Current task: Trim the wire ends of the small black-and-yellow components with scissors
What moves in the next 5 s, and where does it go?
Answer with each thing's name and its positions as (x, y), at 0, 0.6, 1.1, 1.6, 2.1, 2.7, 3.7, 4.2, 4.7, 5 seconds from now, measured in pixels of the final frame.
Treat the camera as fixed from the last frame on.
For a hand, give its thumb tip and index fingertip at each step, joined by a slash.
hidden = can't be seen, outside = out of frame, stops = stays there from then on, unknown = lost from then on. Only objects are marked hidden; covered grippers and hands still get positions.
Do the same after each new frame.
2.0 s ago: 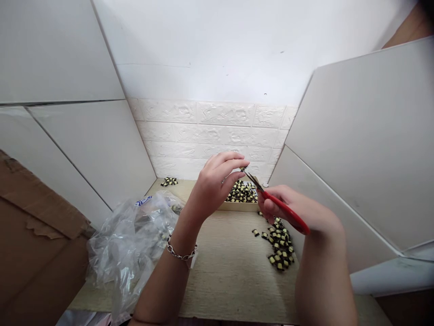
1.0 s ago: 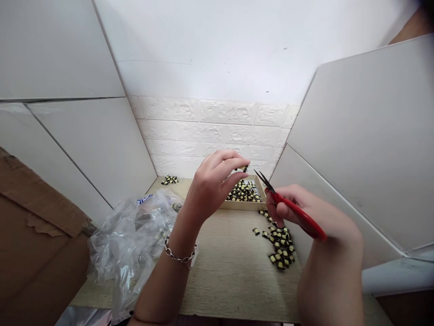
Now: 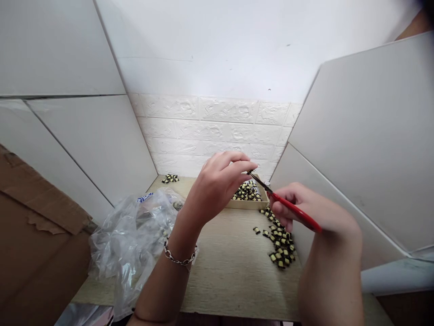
red-handled scissors: (282, 201) (280, 200) (280, 199) (283, 197) (281, 204) (277, 202) (287, 202) (288, 201) (293, 204) (295, 206)
small black-and-yellow component: (250, 171) (249, 171) (249, 171) (245, 168) (245, 163) (250, 167) (251, 167) (255, 168) (258, 171) (259, 171)
left hand: (249, 178)/(256, 169) (249, 177)/(256, 168) (249, 177)/(256, 167) (248, 174)/(251, 162) (245, 169)/(250, 156) (247, 170)/(255, 160) (244, 160)/(256, 160) (253, 166)/(260, 163) (256, 169)/(262, 163) (258, 171)/(262, 163)
right hand: (268, 216)/(286, 222) (266, 214)/(285, 217) (265, 213)/(283, 218) (266, 207)/(287, 216) (263, 212)/(283, 215) (259, 207)/(286, 216) (266, 205)/(288, 225) (271, 201)/(293, 232) (274, 206)/(307, 238) (276, 207)/(309, 240)

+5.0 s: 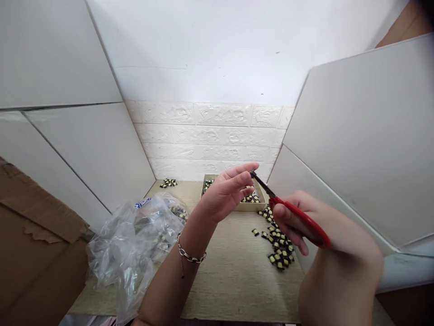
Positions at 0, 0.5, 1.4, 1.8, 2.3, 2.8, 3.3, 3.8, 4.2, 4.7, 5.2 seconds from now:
red-handled scissors: (286, 206) (286, 206) (287, 208) (287, 208) (287, 208) (273, 208) (276, 203) (275, 204) (274, 207) stops
left hand: (251, 174)/(255, 166) (253, 174)/(256, 167) (249, 174)/(255, 168) (250, 176)/(256, 169) (247, 173)/(255, 170) (242, 168)/(252, 168) (247, 173)/(251, 166) (247, 173)/(251, 166) (245, 174)/(250, 168) stops
right hand: (268, 208)/(301, 239) (267, 212)/(301, 238) (267, 217)/(299, 238) (266, 216)/(298, 238) (266, 216)/(296, 236) (256, 217)/(288, 222) (258, 212)/(290, 221) (257, 213)/(288, 222) (254, 212)/(288, 224) (252, 214)/(288, 226) (251, 216)/(285, 227)

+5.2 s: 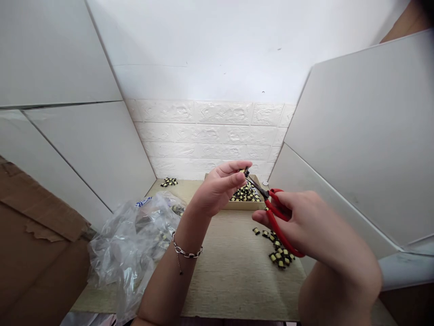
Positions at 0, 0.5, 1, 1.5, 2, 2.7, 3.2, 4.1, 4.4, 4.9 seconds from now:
red-handled scissors: (275, 207) (274, 207) (283, 209) (277, 205) (276, 204) (279, 191) (270, 194) (271, 197) (271, 202) (273, 201)
small black-and-yellow component: (245, 172) (245, 172) (240, 167) (246, 171) (247, 172) (243, 167) (242, 167) (241, 169) (239, 178) (236, 166)
left hand: (247, 175)/(250, 165) (248, 175)/(250, 166) (248, 172)/(246, 158) (247, 176)/(255, 164) (247, 177)/(258, 167) (238, 160)/(248, 161) (238, 162)/(245, 161) (243, 173)/(246, 164) (246, 185)/(248, 176) (244, 170)/(241, 161)
right hand: (252, 215)/(287, 226) (252, 215)/(287, 228) (262, 215)/(294, 226) (257, 213)/(286, 224) (256, 209)/(285, 225) (268, 183)/(278, 217) (260, 186)/(272, 219) (259, 193)/(277, 223) (254, 202)/(277, 226) (254, 208)/(286, 219)

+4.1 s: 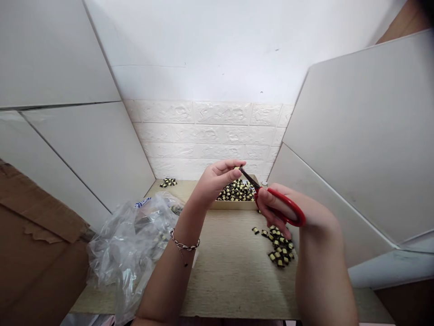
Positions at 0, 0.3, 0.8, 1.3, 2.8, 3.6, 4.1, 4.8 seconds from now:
red-handled scissors: (269, 197) (270, 201) (272, 201) (271, 201) (270, 206) stops
left hand: (242, 173)/(245, 164) (245, 185)/(247, 176) (243, 170)/(239, 161) (245, 170)/(243, 164) (243, 172)/(243, 168) (244, 171)/(242, 168) (244, 171)/(240, 167) (246, 172)/(244, 170)
right hand: (257, 193)/(275, 222) (253, 201)/(276, 225) (253, 207)/(284, 218) (253, 205)/(285, 220) (250, 210)/(281, 223) (253, 208)/(279, 225) (252, 209)/(281, 223) (252, 205)/(280, 226)

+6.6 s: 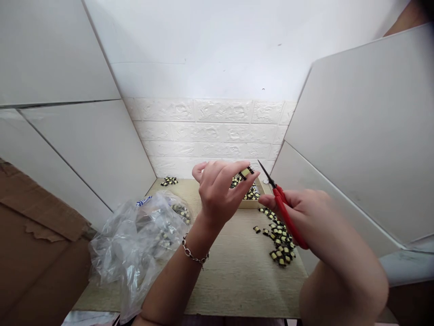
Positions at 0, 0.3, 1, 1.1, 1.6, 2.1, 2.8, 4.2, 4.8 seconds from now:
red-handled scissors: (281, 201) (281, 201) (298, 191) (293, 196) (279, 202) (275, 203) (275, 197) (268, 198) (268, 197)
small black-and-yellow component: (246, 172) (243, 169) (251, 172) (250, 171) (243, 170) (240, 171) (235, 161) (238, 169) (240, 169)
left hand: (254, 173)/(249, 168) (254, 171)/(246, 163) (243, 164)/(256, 167) (242, 165)/(254, 165) (245, 176)/(247, 163) (244, 177)/(247, 164) (233, 160)/(234, 158) (240, 169)/(246, 159) (240, 167)/(248, 162)
right hand: (259, 200)/(285, 222) (259, 200)/(285, 222) (274, 183)/(289, 213) (265, 196)/(297, 219) (258, 205)/(292, 222) (256, 204)/(286, 220) (256, 201)/(285, 218) (251, 203)/(278, 218) (251, 203)/(277, 217)

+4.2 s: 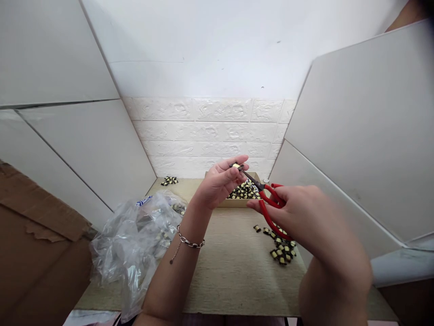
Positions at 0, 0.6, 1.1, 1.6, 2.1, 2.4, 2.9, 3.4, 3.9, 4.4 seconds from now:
red-handled scissors: (269, 197) (269, 196) (270, 200) (270, 202) (271, 203) (271, 201) (273, 197) (278, 200) (271, 201) (271, 202)
small black-and-yellow component: (238, 168) (239, 168) (240, 170) (241, 170) (242, 171) (242, 168) (248, 169) (240, 162) (246, 166) (246, 167)
left hand: (240, 168)/(246, 158) (240, 166)/(248, 161) (242, 169)/(249, 163) (243, 170)/(250, 164) (246, 171)/(252, 165) (247, 170)/(251, 162) (257, 175)/(256, 161) (234, 155)/(241, 155) (239, 159)/(245, 157) (239, 162)/(246, 159)
right hand: (252, 202)/(279, 217) (252, 202)/(277, 216) (252, 202)/(277, 221) (252, 201)/(278, 223) (253, 202)/(276, 222) (255, 201)/(273, 218) (259, 196)/(273, 214) (258, 201)/(292, 225) (253, 199)/(279, 223) (253, 203)/(285, 226)

